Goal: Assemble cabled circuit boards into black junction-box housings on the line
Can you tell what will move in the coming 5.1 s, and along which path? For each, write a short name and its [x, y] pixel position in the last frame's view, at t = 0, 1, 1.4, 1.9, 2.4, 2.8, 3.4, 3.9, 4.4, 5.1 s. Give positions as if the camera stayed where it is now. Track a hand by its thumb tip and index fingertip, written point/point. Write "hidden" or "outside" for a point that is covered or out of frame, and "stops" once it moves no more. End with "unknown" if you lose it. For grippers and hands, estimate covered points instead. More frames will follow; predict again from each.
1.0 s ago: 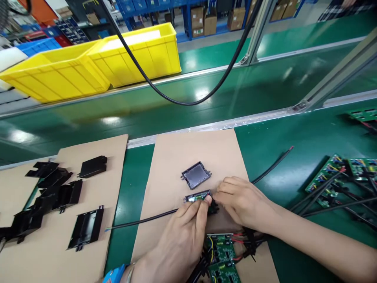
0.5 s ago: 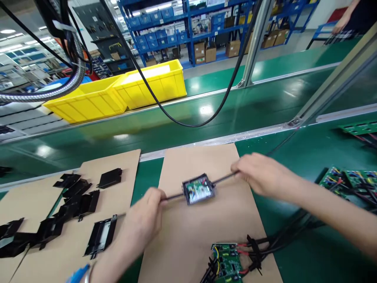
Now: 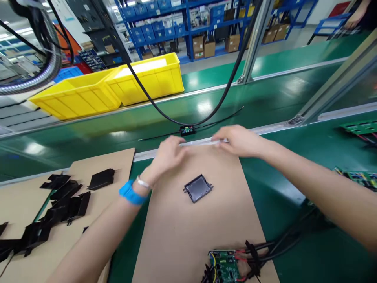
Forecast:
black junction-box housing: [198, 189] [202, 206] [203, 213] [203, 212] [202, 214] [201, 214] [200, 213] [201, 216] [200, 215] [201, 211]
green circuit board with black cables: [224, 264] [198, 214] [204, 212] [203, 212] [202, 212] [201, 213] [199, 212] [201, 216] [200, 214] [202, 210]
left hand: [186, 152]/[185, 144] [195, 218]/[192, 216] [193, 224]/[191, 203] [193, 223]/[193, 204] [193, 223]/[193, 202] [184, 216]/[188, 216] [178, 224]/[185, 223] [184, 214]/[187, 222] [186, 216]/[193, 210] [191, 230]/[202, 219]
right hand: [219, 146]/[215, 145] [204, 213]/[198, 213] [206, 204]/[203, 208] [206, 203]/[202, 208] [203, 209]/[202, 213] [203, 206]/[202, 214] [203, 208]/[204, 213] [192, 205]/[192, 204] [202, 213]/[200, 208] [210, 208]/[204, 212]

